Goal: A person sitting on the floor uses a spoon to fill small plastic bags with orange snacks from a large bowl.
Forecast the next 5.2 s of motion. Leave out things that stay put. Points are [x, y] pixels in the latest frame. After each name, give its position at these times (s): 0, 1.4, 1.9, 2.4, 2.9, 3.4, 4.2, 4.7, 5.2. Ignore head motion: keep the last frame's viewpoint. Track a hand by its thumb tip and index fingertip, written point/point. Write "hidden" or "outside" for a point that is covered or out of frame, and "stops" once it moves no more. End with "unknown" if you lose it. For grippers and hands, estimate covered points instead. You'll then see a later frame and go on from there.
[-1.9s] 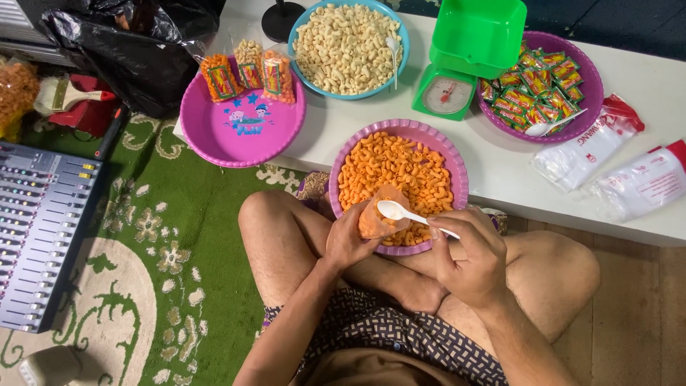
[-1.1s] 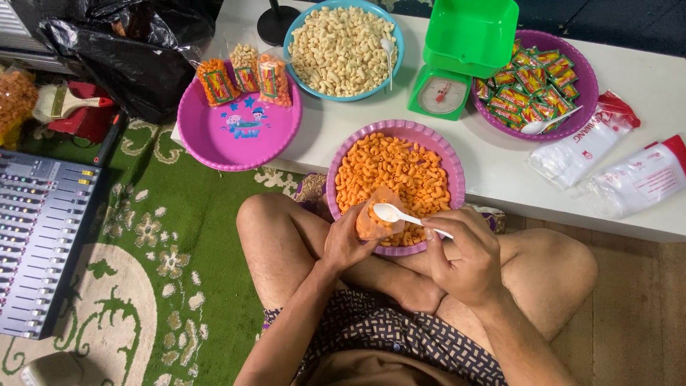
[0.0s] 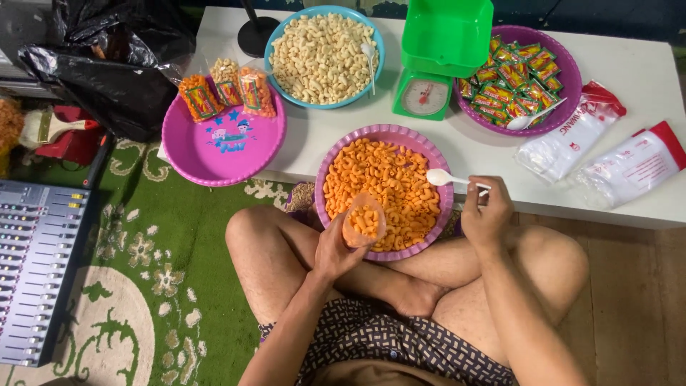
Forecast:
white plastic spoon: [459, 180] [431, 197] [434, 199] [438, 200] [437, 198] [431, 196] [416, 209] [395, 224] [441, 201]
right hand: [477, 183]/[472, 179] [445, 199]/[438, 196] [450, 197]/[446, 193] [456, 199]/[452, 195] [456, 196]/[452, 192] [451, 197]/[447, 191] [437, 215]/[435, 206] [411, 231]/[399, 233] [466, 211]/[461, 216]

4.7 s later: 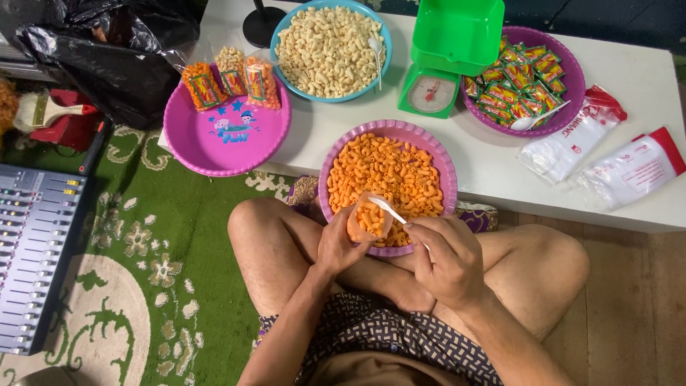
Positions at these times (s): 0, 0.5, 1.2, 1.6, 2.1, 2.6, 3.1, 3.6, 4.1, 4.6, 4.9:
white plastic spoon: [400, 219] [446, 198] [446, 156] [454, 167] [455, 175] [453, 174] [448, 190] [418, 207] [405, 224] [393, 216] [412, 211]
right hand: [416, 226]/[404, 227] [470, 208]/[466, 212] [457, 160]/[451, 157] [470, 172]/[466, 167] [472, 178]/[469, 173] [470, 179]/[468, 174] [476, 191]/[472, 183] [438, 207]/[428, 207] [422, 225]/[412, 227] [417, 222]/[406, 233] [432, 218]/[424, 223]

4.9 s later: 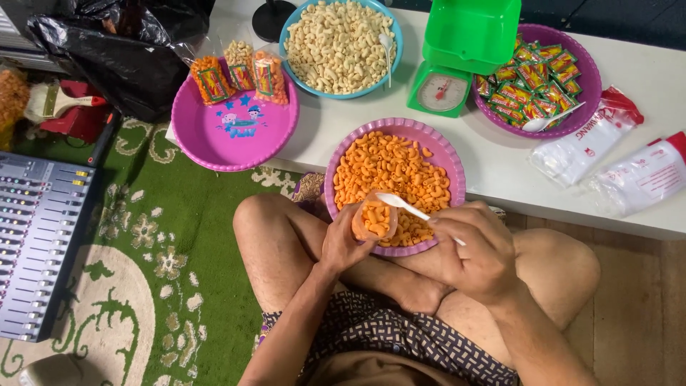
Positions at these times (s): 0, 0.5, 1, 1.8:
white plastic spoon: [418, 213] [464, 163] [454, 166] [456, 168]
small clear plastic bag of orange snacks: [375, 219] [375, 219] [372, 197] [375, 188]
left hand: [379, 234]/[367, 205] [381, 234]/[368, 209] [386, 212]/[374, 190] [378, 209]/[364, 174]
right hand: [439, 221]/[430, 227] [476, 170]/[470, 166] [466, 177]/[464, 169] [473, 174]/[472, 168]

